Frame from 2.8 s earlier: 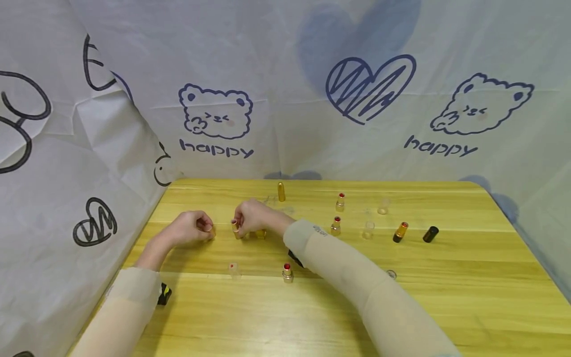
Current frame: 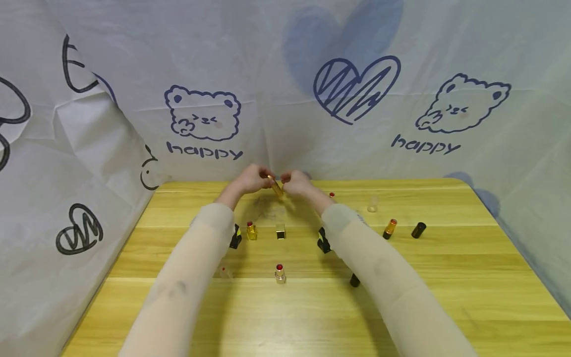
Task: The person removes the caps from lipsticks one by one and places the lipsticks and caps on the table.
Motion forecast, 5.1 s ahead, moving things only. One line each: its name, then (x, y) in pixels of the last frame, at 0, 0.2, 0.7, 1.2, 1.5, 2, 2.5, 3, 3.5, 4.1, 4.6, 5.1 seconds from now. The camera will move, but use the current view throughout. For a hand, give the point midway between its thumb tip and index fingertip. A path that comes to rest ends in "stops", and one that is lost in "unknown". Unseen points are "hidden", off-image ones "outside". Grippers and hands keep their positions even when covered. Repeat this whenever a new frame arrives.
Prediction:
slim gold lipstick: (280, 193) (280, 186) (282, 183) (282, 182) (281, 177) (287, 174) (282, 177) (278, 192) (278, 200) (279, 201) (278, 202) hidden
gold lipstick cap: (273, 182) (272, 177) (274, 173) (274, 172) (268, 166) (263, 167) (262, 178) (260, 191) (256, 198) (251, 209) stops
left hand: (273, 180) (273, 175) (274, 172) (275, 171) (269, 167) (264, 168) (265, 181) (262, 189) (258, 198) (250, 204) stops
right hand: (281, 182) (278, 183) (279, 182) (279, 181) (283, 182) (287, 178) (281, 182) (282, 197) (281, 203) stops

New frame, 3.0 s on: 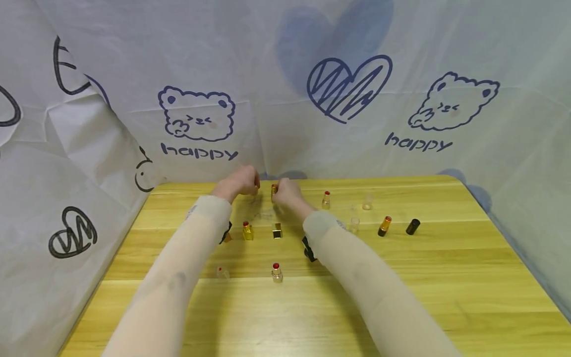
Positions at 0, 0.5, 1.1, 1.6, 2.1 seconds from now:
gold lipstick cap: (255, 190) (252, 198) (247, 209) stops
left hand: (257, 189) (253, 198) (246, 204) stops

